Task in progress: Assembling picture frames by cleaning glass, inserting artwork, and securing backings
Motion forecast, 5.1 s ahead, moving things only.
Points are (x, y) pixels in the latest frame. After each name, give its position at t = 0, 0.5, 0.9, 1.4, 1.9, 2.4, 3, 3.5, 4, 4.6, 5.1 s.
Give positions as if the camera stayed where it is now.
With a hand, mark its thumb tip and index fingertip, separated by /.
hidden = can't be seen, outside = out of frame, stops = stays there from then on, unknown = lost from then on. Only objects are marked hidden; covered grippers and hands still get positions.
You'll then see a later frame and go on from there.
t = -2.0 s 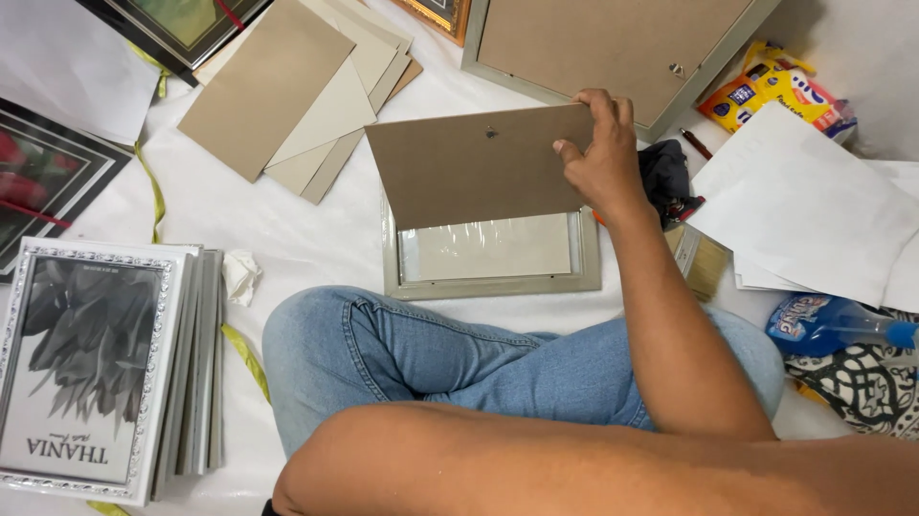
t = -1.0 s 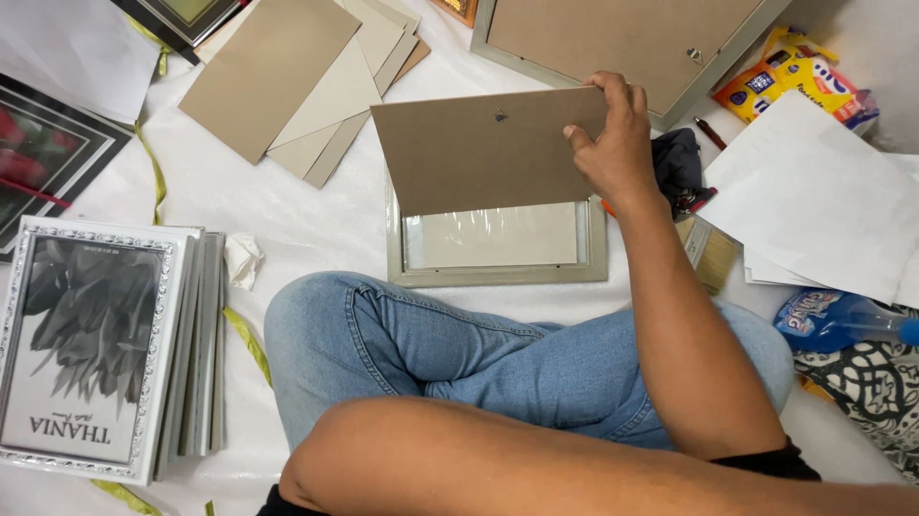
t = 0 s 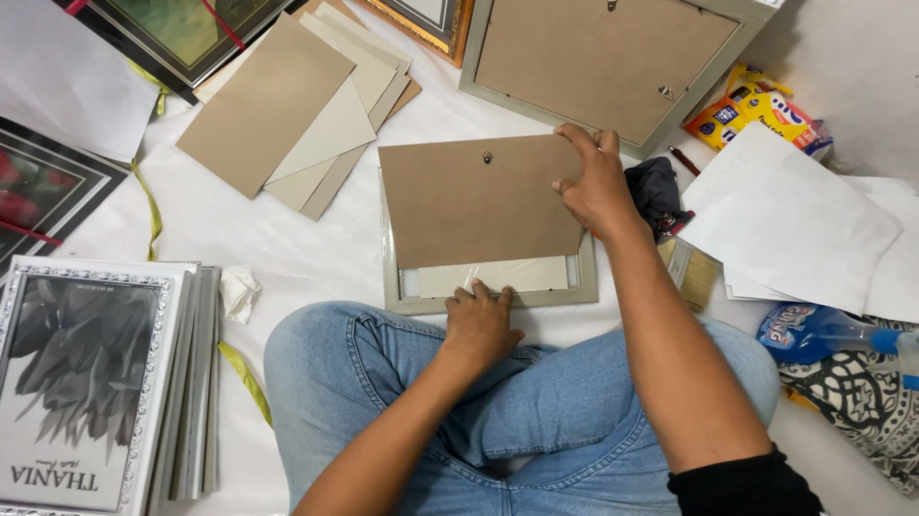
brown backing board with metal hangers: (482, 201) (483, 218) (488, 230) (484, 228) (485, 228) (487, 229) (476, 232) (469, 236) stops
white picture frame with grey-green back: (490, 248) (490, 248) (486, 227) (479, 226) (479, 227) (480, 228) (482, 232) (461, 238) (453, 239) (461, 238) (464, 235)
left hand: (518, 335)/(504, 290) (472, 255)/(459, 217) (399, 201)/(377, 170) (399, 207)/(384, 178) (392, 211)/(385, 180) (386, 220)/(382, 203) (376, 238)/(374, 229) (376, 240)/(379, 231) (377, 243)/(379, 232) (377, 236)/(379, 227) (379, 234)/(380, 227)
right hand: (556, 188)/(560, 133) (553, 205)/(553, 153) (549, 212)/(555, 162) (559, 209)/(562, 161) (563, 211)/(569, 165) (559, 216)/(568, 176) (403, 262)/(440, 216) (385, 279)/(428, 218) (377, 278)/(425, 216) (377, 281)/(417, 223) (386, 275)/(413, 220)

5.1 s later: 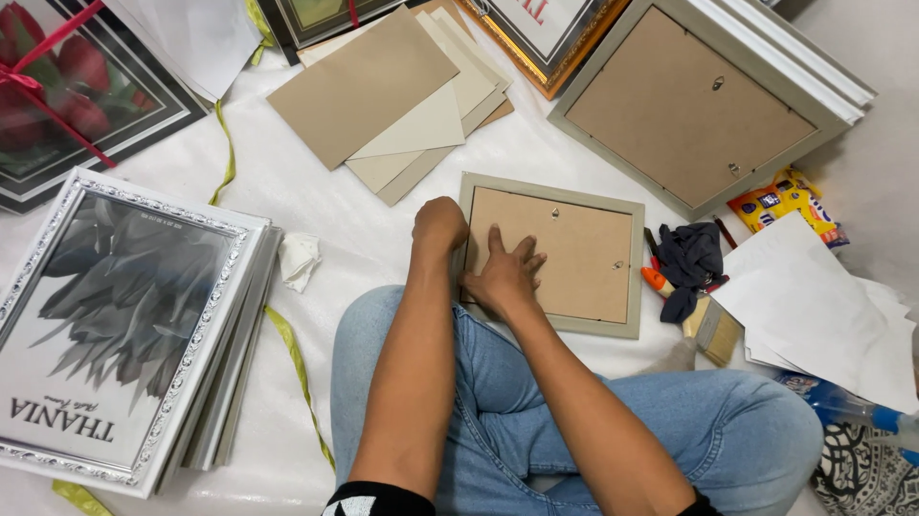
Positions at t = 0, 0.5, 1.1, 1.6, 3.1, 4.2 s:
brown backing board with metal hangers: (551, 255) (550, 251) (552, 255) (549, 249) (554, 240) (552, 231)
white picture frame with grey-green back: (551, 255) (550, 252) (554, 254) (552, 249) (556, 240) (554, 231)
left hand: (450, 233)/(449, 227) (464, 237)/(454, 226) (473, 237)/(452, 222) (468, 228)/(465, 234) (502, 249)/(481, 243) (489, 272)/(485, 242)
right hand: (463, 274)/(496, 229) (512, 290)/(515, 254) (653, 261)/(644, 257) (640, 255)/(634, 256) (616, 264)/(616, 269) (603, 298)/(612, 278)

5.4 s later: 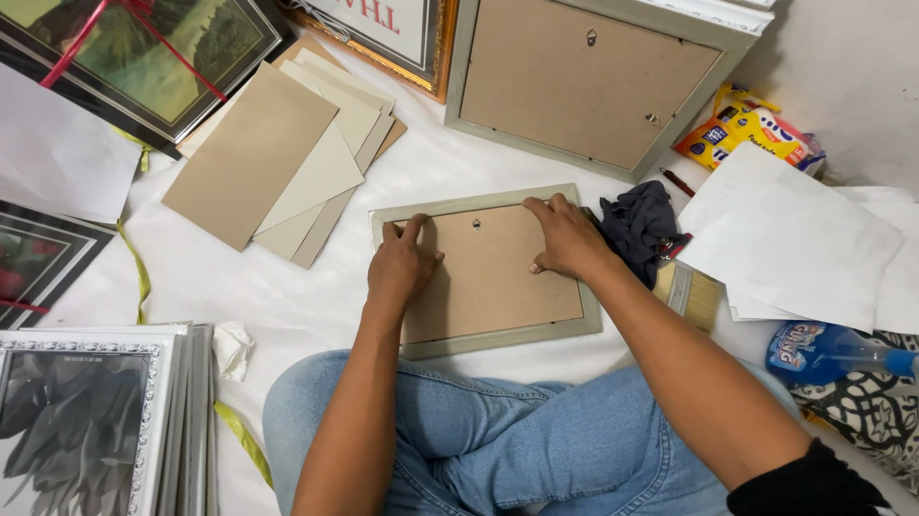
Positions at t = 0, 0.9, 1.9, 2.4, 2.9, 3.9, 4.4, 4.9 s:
wide paintbrush with orange-tipped handle: (678, 288) (678, 288) (572, 285) (532, 313) (466, 338) (405, 317) (404, 255) (649, 318)
dark cleaning cloth: (639, 225) (660, 210) (635, 232) stops
left hand: (438, 256)/(421, 219) (400, 244)/(362, 227) (402, 282)/(390, 270) (401, 288)/(387, 269) (405, 291)/(384, 267) (388, 269)/(373, 265) (388, 274)/(373, 268) (395, 273)/(378, 264)
right hand: (534, 272)/(529, 202) (619, 238)/(624, 223) (609, 260)/(613, 265) (556, 300)/(554, 289) (508, 325)/(498, 308) (473, 274)/(467, 268) (480, 231)/(473, 218) (640, 239)/(635, 236)

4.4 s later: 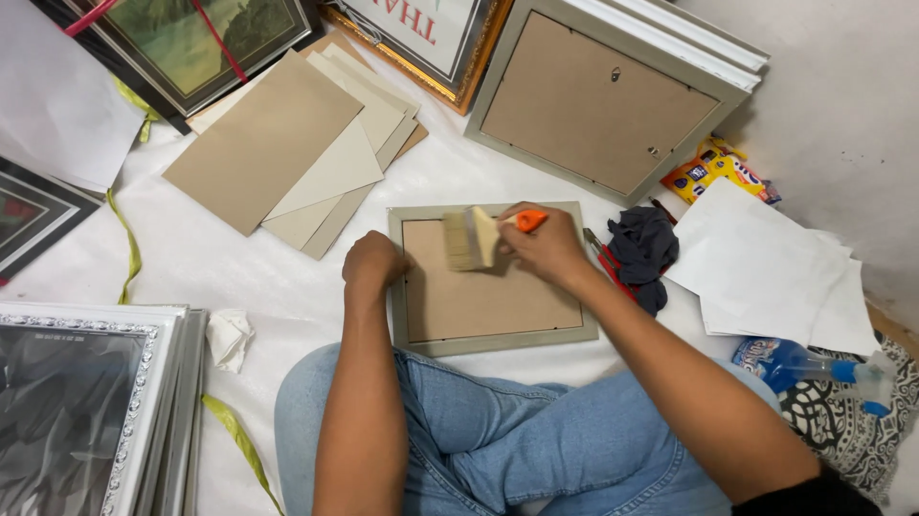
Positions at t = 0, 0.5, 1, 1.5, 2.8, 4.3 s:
brown backing board with metal hangers: (491, 278) (491, 278) (491, 278) (504, 275) (572, 227) hidden
white picture frame with grey-green back: (491, 278) (497, 278) (497, 274) (501, 276) (569, 226) (494, 182)
wide paintbrush with orange-tipped handle: (482, 235) (691, 311) (678, 291) (709, 309) stops
dark cleaning cloth: (642, 249) (642, 249) (642, 249) (642, 249) hidden (621, 229)
left hand: (405, 268)/(389, 261) (410, 268)/(392, 258) (408, 268)/(390, 254) (406, 265)/(393, 270) (464, 248)/(437, 239) (505, 196)/(471, 150)
right hand: (510, 232)/(502, 220) (655, 254)/(648, 252) (615, 271)/(629, 248) (584, 283)/(604, 284) (681, 234)/(690, 188) (644, 234)/(652, 231)

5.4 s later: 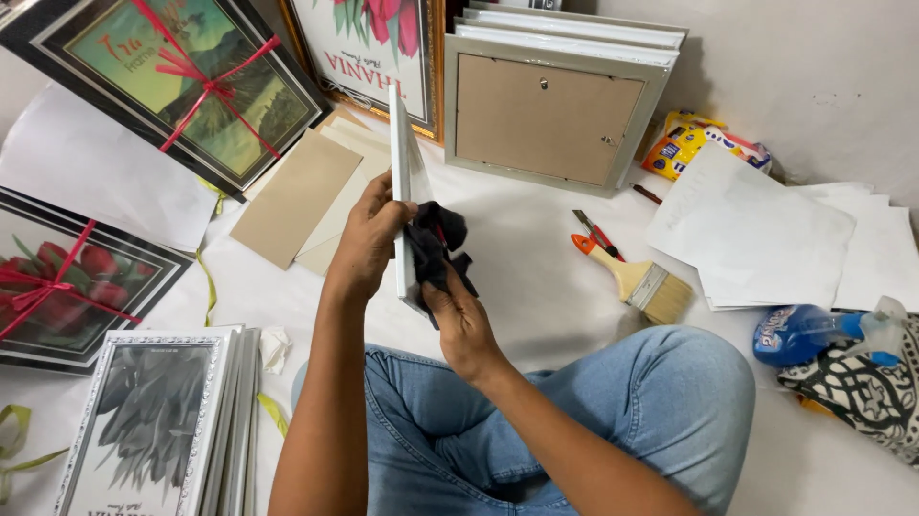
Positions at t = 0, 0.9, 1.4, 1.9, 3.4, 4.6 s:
dark cleaning cloth: (438, 249) (452, 257) (420, 148) (452, 262) (426, 163) (522, 334)
left hand: (410, 207)/(403, 176) (413, 208)/(407, 174) (415, 207)/(407, 170) (412, 203)/(404, 171) (410, 200)/(408, 164) (439, 194)/(420, 171)
right hand: (432, 283)/(428, 258) (449, 252)/(453, 260) (424, 148)/(438, 156) (444, 281)/(455, 284) (429, 164)/(438, 163) (540, 314)/(545, 301)

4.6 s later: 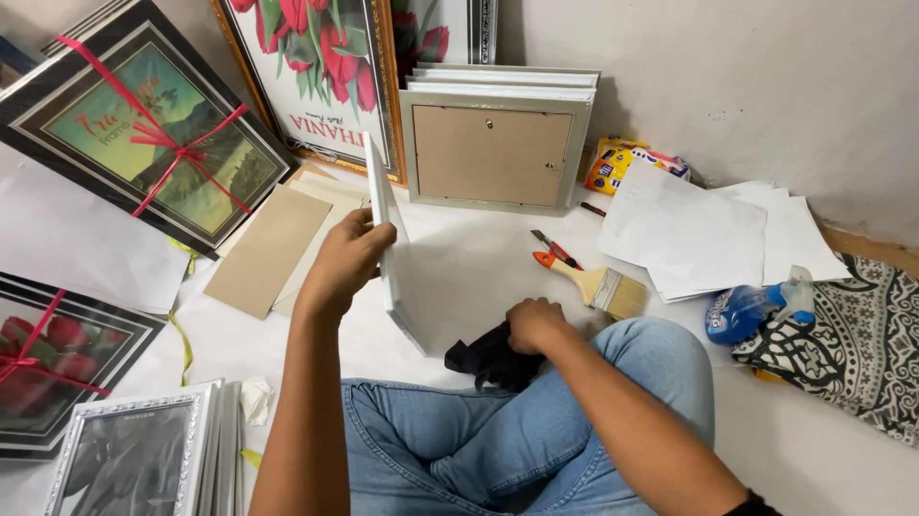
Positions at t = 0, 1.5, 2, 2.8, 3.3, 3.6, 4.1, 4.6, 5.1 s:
brown backing board with metal hangers: hidden (478, 367) (445, 395) hidden hidden hidden hidden hidden hidden
white picture frame with grey-green back: (391, 241) (485, 372) (449, 399) (372, 259) (470, 175) (472, 177) (475, 181) (480, 161) (472, 154)
left hand: (398, 235)/(381, 217) (469, 472)/(457, 428) (388, 497)/(395, 450) (298, 292)/(255, 280) (435, 329)/(416, 288) (426, 331)/(405, 299) (424, 327)/(402, 298) (425, 326)/(404, 296) (424, 336)/(403, 306)
right hand: (507, 337)/(510, 326) (515, 266)/(501, 280) (544, 338)/(500, 342) (454, 254)/(448, 254) (508, 166)/(509, 158) (502, 165)/(506, 160) (501, 163)/(503, 152) (495, 150)/(500, 110) (463, 276)/(462, 265)

